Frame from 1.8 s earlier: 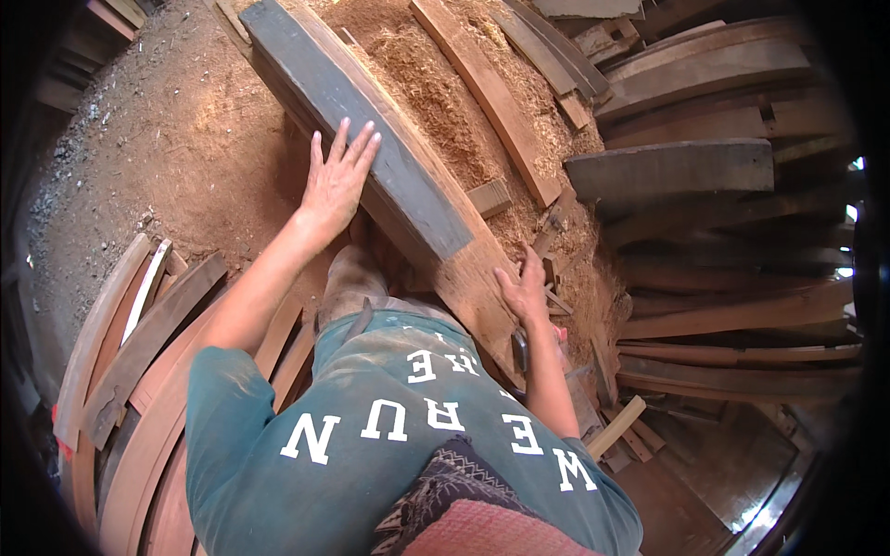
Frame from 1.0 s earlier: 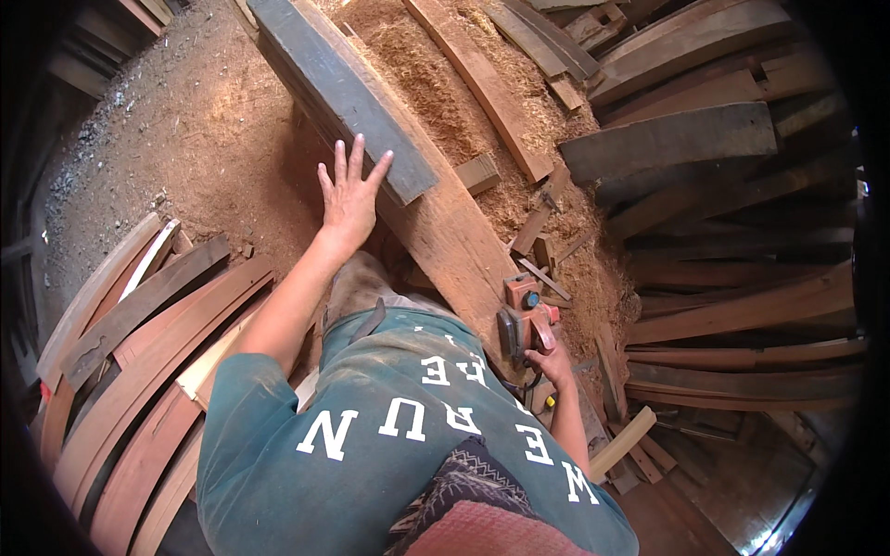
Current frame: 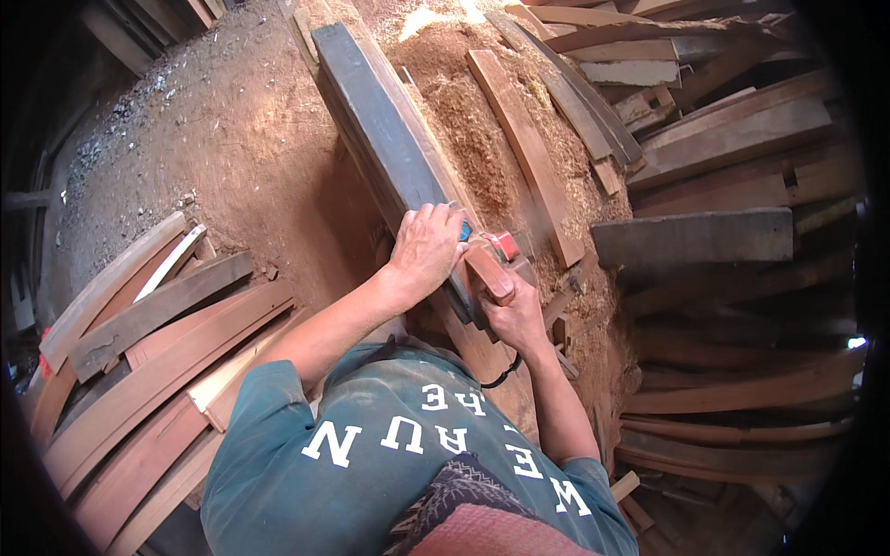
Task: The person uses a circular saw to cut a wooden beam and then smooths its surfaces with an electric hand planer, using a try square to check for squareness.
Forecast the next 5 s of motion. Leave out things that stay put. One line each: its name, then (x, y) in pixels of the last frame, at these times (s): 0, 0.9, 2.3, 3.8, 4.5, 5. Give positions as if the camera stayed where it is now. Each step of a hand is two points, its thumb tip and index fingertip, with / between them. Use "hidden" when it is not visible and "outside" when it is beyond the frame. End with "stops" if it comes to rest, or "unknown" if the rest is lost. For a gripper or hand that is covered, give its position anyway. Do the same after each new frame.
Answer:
electric hand planer: (477, 264) (328, 30) (429, 163) (444, 246) (311, 25) (375, 158)
left hand: (461, 247)/(464, 214) (290, 171)/(285, 151) (410, 158)/(407, 138) (352, 301)/(346, 294) (314, 297)/(309, 296) (335, 293)/(330, 290)
right hand: (480, 294)/(483, 275) (346, 26)/(349, 26) (452, 196)/(444, 181) (479, 296)/(478, 276) (309, 6)/(311, 14) (419, 197)/(413, 179)

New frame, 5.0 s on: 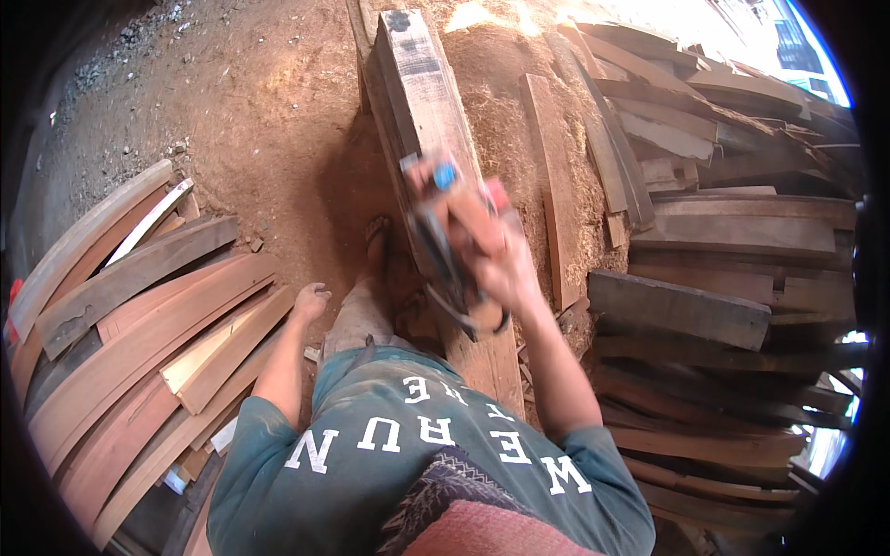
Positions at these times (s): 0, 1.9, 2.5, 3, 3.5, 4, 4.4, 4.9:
electric hand planer: (456, 222) (502, 326) (425, 38) (437, 96) (492, 349) (427, 106) (421, 27) (489, 266)
left hand: (331, 293)/(324, 287) (356, 313)/(351, 307) (343, 312)/(339, 309) (354, 306)/(346, 296) (409, 330)/(404, 313) (362, 306)/(355, 294) (356, 298)/(348, 287) (413, 314)/(400, 282)
right hand: (469, 249)/(465, 226) (513, 368)/(515, 347) (425, 10)/(418, 13) (448, 84)/(442, 87) (501, 390)/(501, 367) (435, 101)/(434, 90) outside (503, 289)/(499, 273)

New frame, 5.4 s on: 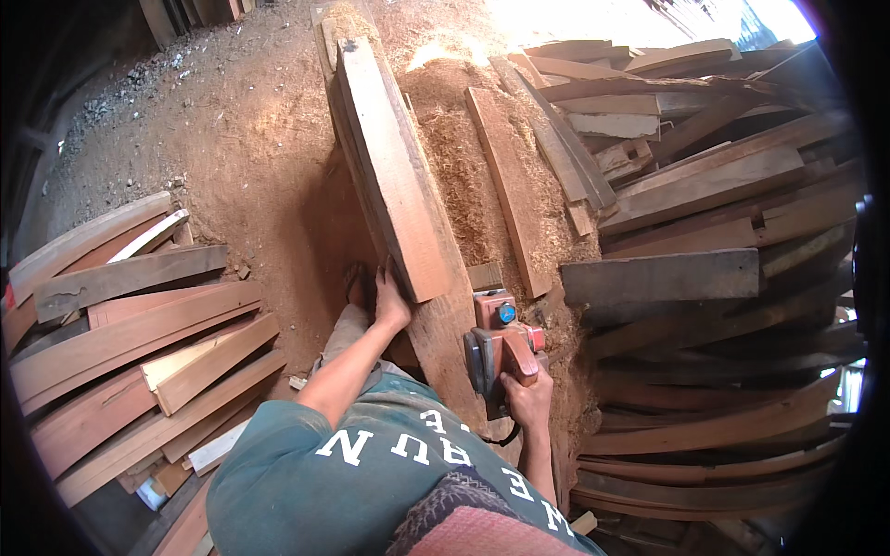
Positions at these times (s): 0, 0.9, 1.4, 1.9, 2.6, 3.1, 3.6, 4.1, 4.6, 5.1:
thick wooden beam: (385, 164) (410, 113) (402, 125) (401, 180) (391, 164) (386, 167) (389, 155) (377, 132) stops
electric hand planer: (502, 347) (484, 331) (492, 336) (504, 332) (440, 291) (373, 120) (360, 46) (439, 246) (425, 198) (366, 49)
left hand: (419, 293)/(387, 255) (446, 167)/(399, 146) (441, 175)/(397, 156) (441, 300)/(408, 255) (390, 298)/(391, 276) (413, 307)/(435, 290) (393, 290)/(424, 271) (374, 179)/(375, 149) (349, 308)/(348, 283) (317, 282)/(308, 265)
right hand: (502, 375)/(511, 357) (482, 359)/(489, 336) (490, 358)/(497, 338) (501, 358)/(510, 340) (447, 324)/(451, 309) (381, 120)/(384, 122) (352, 21)/(351, 28) (455, 276)/(452, 260) (441, 214)/(439, 204) (363, 28)/(363, 32)

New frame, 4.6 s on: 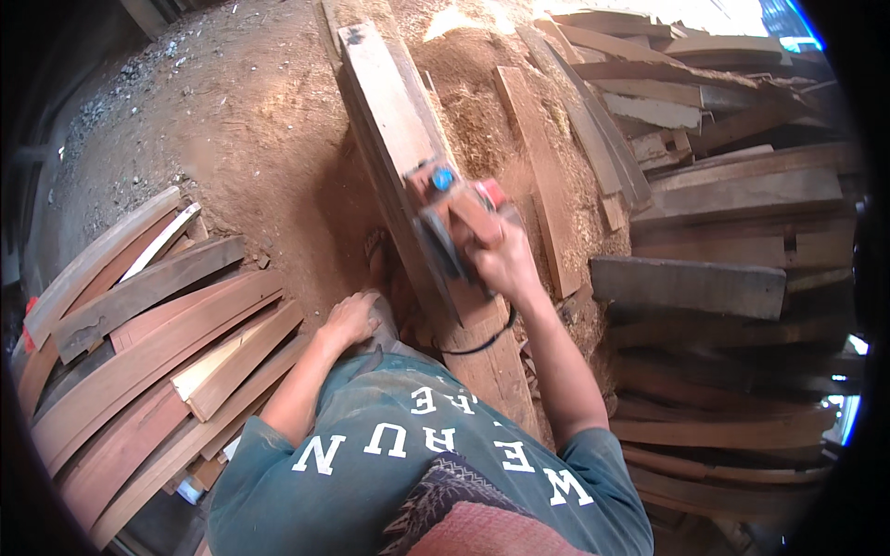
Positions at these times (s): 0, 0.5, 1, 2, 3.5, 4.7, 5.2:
thick wooden beam: (398, 146) (398, 146) (398, 146) (398, 146) (388, 139) (395, 148) (417, 183)
electric hand planer: (456, 222) (374, 35) (415, 133) (410, 115) (424, 197) (456, 216) (530, 370)
left hand: (377, 321)/(375, 294) (341, 295)/(331, 274) (355, 304)/(347, 284) (349, 324)/(341, 311) (474, 341)/(474, 350) (405, 315)/(393, 294) (443, 295)/(414, 263)
right hand: (475, 242)/(471, 228) (367, 11)/(368, 15) (425, 132)/(425, 132) (421, 109)/(424, 106) (445, 214)/(444, 201) (473, 237)/(474, 223) (526, 397)/(534, 379)

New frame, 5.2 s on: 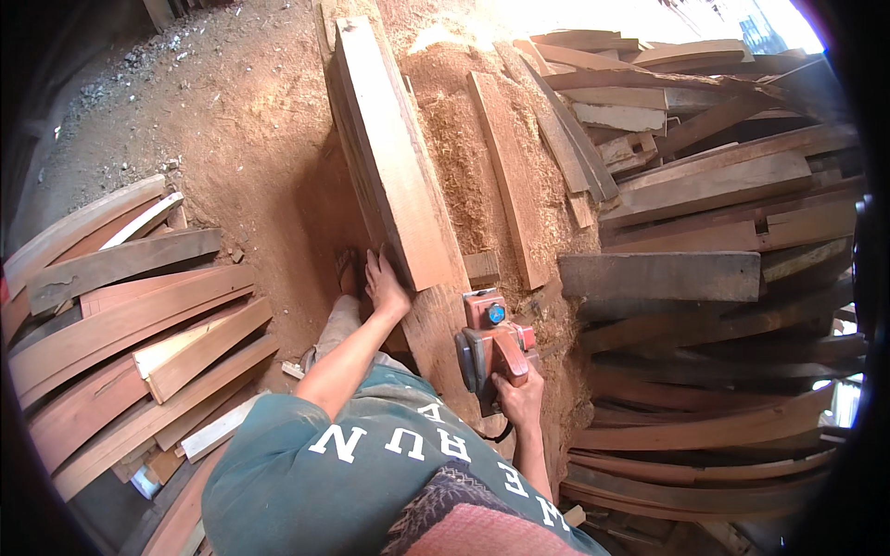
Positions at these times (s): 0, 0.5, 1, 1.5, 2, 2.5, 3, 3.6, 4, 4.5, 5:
thick wooden beam: (385, 153) (372, 155) (390, 105) (380, 96) (385, 155) (382, 165) (374, 140) stops
electric hand planer: (496, 347) (491, 324) (480, 321) (482, 325) (486, 327) (486, 318) (450, 291) (422, 201) (384, 116) (363, 49) (358, 37)
left hand: (408, 279)/(380, 246) (393, 285)/(349, 222) (409, 162)/(366, 127) (405, 150)/(371, 128) (419, 282)/(380, 221) (387, 288)/(378, 247) (435, 270)/(435, 237) (411, 176)/(405, 148) (338, 120)/(331, 104) (291, 240)/(286, 230) (294, 253)/(286, 245)
right hand: (494, 376)/(501, 357) (491, 351)/(497, 332) (480, 352)/(487, 330) (480, 354)/(487, 333) (485, 351)/(492, 331) (484, 350)/(494, 330) (446, 326)/(451, 308) (425, 229)/(427, 215) (397, 132)/(398, 123) (373, 47)/(376, 50) (360, 18)/(360, 23)

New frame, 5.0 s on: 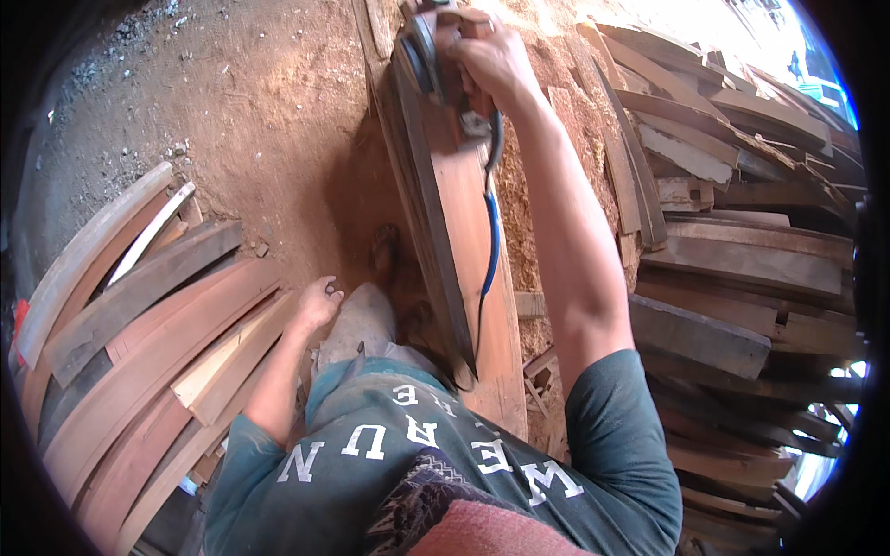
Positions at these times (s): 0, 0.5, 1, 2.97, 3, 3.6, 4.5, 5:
thick wooden beam: (455, 208) (455, 208) (455, 208) (455, 208) (455, 208) (449, 225) (470, 224) (491, 233)
electric hand planer: (442, 69) (503, 381) (495, 346) (512, 357) (514, 367) (536, 403) (528, 393) (525, 394)
left hand: (342, 295)/(330, 279) (374, 351)/(358, 330) (374, 348)/(358, 330) (422, 345)/(407, 314) (429, 344)/(412, 309) (445, 340)/(414, 299) (514, 394)/(445, 295) (521, 405)/(441, 295)
right hand: (449, 40)/(445, 43) (508, 418)/(513, 403) (505, 378)/(507, 361) (518, 382)/(521, 364) (519, 394)/(522, 375) (530, 422)/(539, 407) (525, 410)/(531, 399) (524, 410)/(529, 401)

